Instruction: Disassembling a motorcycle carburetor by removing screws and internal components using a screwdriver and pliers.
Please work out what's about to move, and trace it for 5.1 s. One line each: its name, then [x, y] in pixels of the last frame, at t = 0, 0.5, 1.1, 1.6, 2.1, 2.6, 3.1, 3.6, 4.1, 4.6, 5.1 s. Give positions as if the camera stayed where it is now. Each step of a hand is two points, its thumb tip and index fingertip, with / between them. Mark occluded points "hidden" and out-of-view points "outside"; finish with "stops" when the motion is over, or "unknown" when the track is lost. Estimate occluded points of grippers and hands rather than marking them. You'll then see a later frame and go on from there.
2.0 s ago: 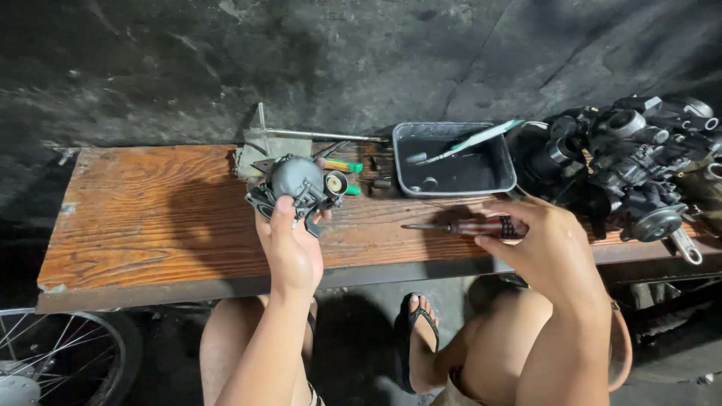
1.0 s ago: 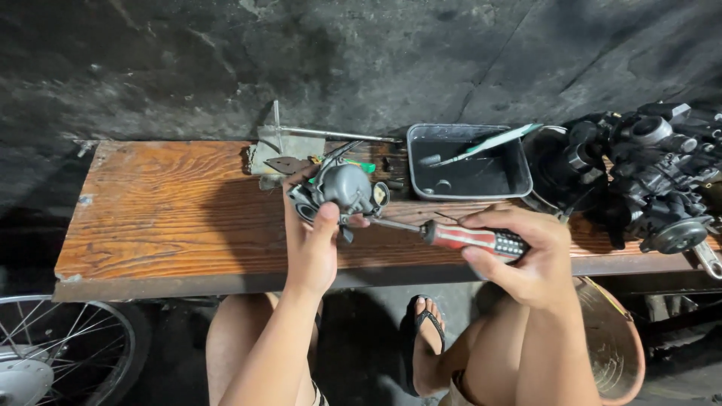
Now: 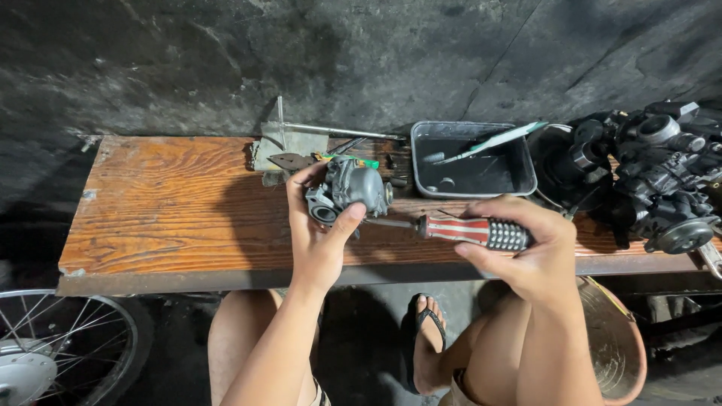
grey metal carburetor body: [335, 196] [334, 195] [334, 193] [332, 191] [332, 190] [333, 191] [332, 189] [334, 190] [364, 198] [373, 197] [338, 188]
red and white handled screwdriver: [453, 229] [448, 227] [448, 208] [446, 206] [445, 209] [444, 208] [446, 205] [445, 206] [484, 209] [489, 210] [449, 205]
grey domed float bowl: [365, 188] [365, 190] [366, 187] [364, 184] [363, 184] [364, 185] [363, 184] [365, 184] [397, 190] [406, 191] [369, 183]
left hand: [363, 205]/[325, 168] [364, 206]/[323, 182] [371, 201]/[327, 184] [366, 196]/[322, 183] [363, 195]/[321, 185] [368, 196]/[323, 184] [367, 196]/[321, 183] [368, 197]/[324, 183] [408, 213]/[356, 193] [416, 211]/[366, 188] [375, 201]/[330, 185]
right hand: [456, 248]/[471, 213] [476, 214]/[461, 216] [489, 200]/[487, 183] [491, 200]/[483, 172] [462, 221]/[483, 173] [490, 192]/[481, 177] [460, 214]/[485, 173] [476, 201]/[483, 178] [518, 206]/[531, 180] [528, 204]/[535, 179] [498, 196]/[486, 183]

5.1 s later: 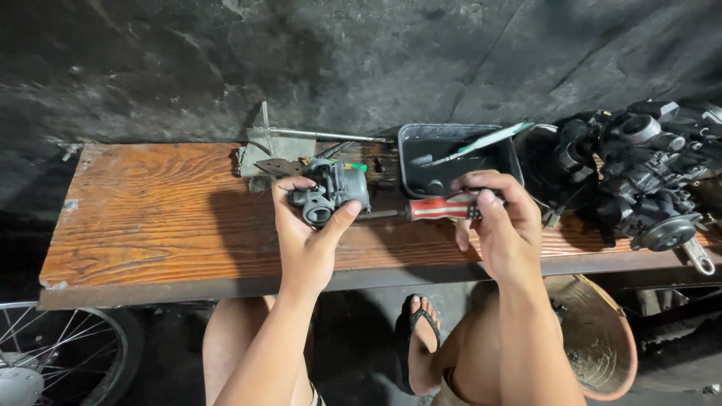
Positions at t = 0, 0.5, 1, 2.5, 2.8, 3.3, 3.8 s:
grey metal carburetor body: [323, 194] [320, 194] [319, 194] [301, 200] [292, 199] [302, 200] [322, 205]
red and white handled screwdriver: [435, 209] [437, 208] [438, 209] [441, 214] [446, 226] [437, 223] [450, 221]
grey domed float bowl: [354, 188] [352, 188] [351, 188] [338, 196] [326, 193] [336, 193] [355, 195]
left hand: [360, 206]/[315, 191] [358, 203]/[312, 189] [359, 203]/[312, 189] [338, 203]/[292, 177] [326, 200]/[280, 183] [340, 202]/[293, 190] [361, 211]/[314, 199]
right hand: [483, 198]/[472, 186] [463, 212]/[475, 171] [456, 220]/[476, 174] [460, 216]/[476, 212] [466, 240]/[479, 227] [443, 228]/[441, 213] [366, 231]/[364, 227]

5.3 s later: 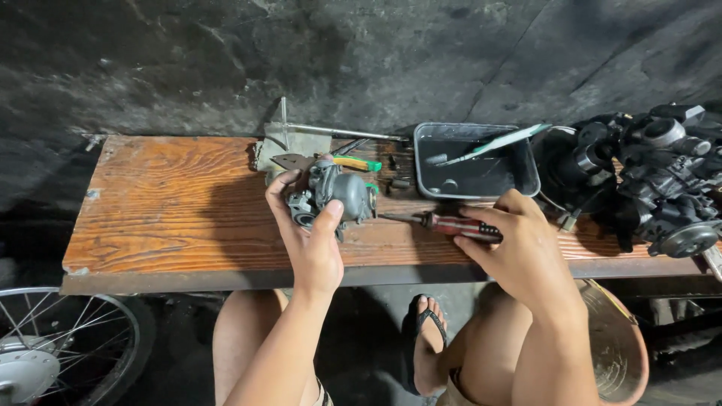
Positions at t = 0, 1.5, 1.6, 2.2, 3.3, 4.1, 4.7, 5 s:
grey metal carburetor body: [318, 197] [331, 204] [331, 204] [335, 205] stops
red and white handled screwdriver: [451, 226] [449, 210] [449, 210] [451, 202] [450, 192] stops
grey domed float bowl: [354, 196] [366, 208] [366, 208] [368, 206] stops
left hand: [339, 198]/[298, 173] [362, 220]/[326, 186] [362, 221]/[326, 186] [381, 212]/[330, 193] [381, 206]/[328, 198] stops
right hand: [467, 243]/[469, 214] [448, 220]/[448, 201] [447, 221]/[447, 201] [481, 186]/[471, 176] [467, 205]/[500, 165] [479, 201]/[502, 173] [493, 195]/[503, 174] [491, 194]/[504, 168]

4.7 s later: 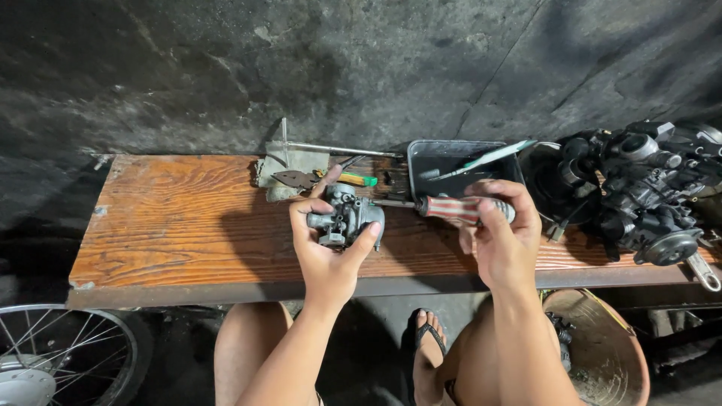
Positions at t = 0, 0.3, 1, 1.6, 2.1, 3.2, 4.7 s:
red and white handled screwdriver: [450, 208] [447, 208] [445, 210] [448, 206] [447, 208] [464, 232] [472, 231]
left hand: [378, 222]/[332, 214] [377, 222]/[328, 214] [373, 219]/[326, 215] [373, 221]/[326, 216] [377, 221]/[328, 216] [361, 221]/[320, 214] [388, 241]/[340, 224]
right hand: [484, 208]/[493, 188] [482, 207]/[494, 182] [465, 222]/[494, 178] [475, 216]/[494, 186] [489, 206]/[489, 184] [481, 247]/[495, 233] [383, 218]/[379, 221]

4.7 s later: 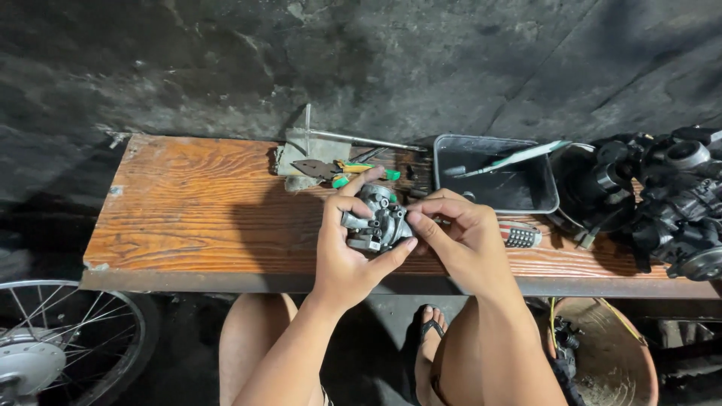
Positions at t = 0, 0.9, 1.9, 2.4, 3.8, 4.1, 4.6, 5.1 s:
grey metal carburetor body: [370, 220] [346, 212] [357, 204] [356, 207] [367, 212] [374, 217] [381, 224] [374, 219]
grey domed float bowl: [396, 228] [376, 220] [409, 220] [464, 205] [464, 170] stops
orange carburetor float: hidden hidden [386, 216] [363, 217] [372, 223] [380, 229] [385, 232] [391, 237]
left hand: [415, 239]/[365, 218] [399, 233]/[333, 164] [378, 211]/[354, 177] [322, 191]/[344, 182] [334, 195]/[356, 187] [341, 194]/[368, 186] [355, 194]/[383, 190] [374, 203]/[379, 193]
right hand: [409, 214]/[404, 216] [416, 215]/[417, 207] [392, 245]/[413, 197] [491, 206]/[457, 199] [468, 184]/[489, 159] [423, 226]/[427, 202] [409, 226]/[408, 219] [414, 225]/[408, 222]

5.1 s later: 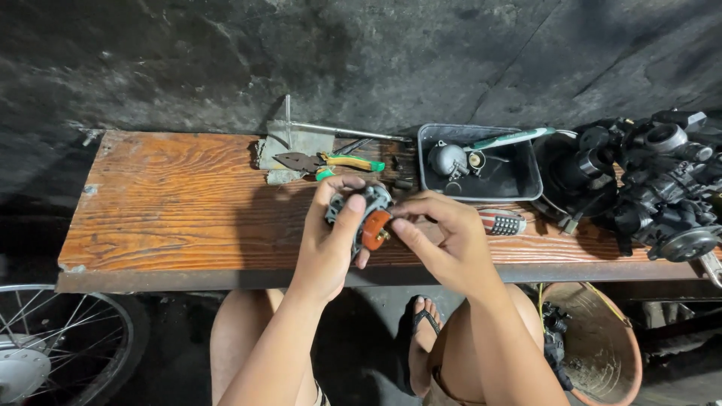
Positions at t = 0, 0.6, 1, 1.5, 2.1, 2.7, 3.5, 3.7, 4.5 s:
grey metal carburetor body: [358, 212] [363, 215] [361, 213] [360, 217] [340, 198] [354, 200] [362, 211] stops
orange carburetor float: [376, 229] [379, 235] [383, 220] [373, 224] [340, 202] [358, 201] [377, 213] stops
left hand: [357, 195]/[363, 186] [371, 201]/[374, 198] [395, 247]/[359, 175] [387, 249]/[367, 170] [365, 219]/[326, 155] [374, 229]/[336, 153] [377, 247]/[355, 151] [375, 248]/[354, 150] [376, 241]/[346, 153]
right hand: [398, 217]/[391, 213] [400, 220]/[396, 224] [405, 204]/[401, 207] [394, 212]/[392, 218] [424, 193]/[421, 191] [388, 211]/[393, 179] [381, 233]/[381, 192] [381, 234]/[381, 192] [383, 233]/[384, 185]

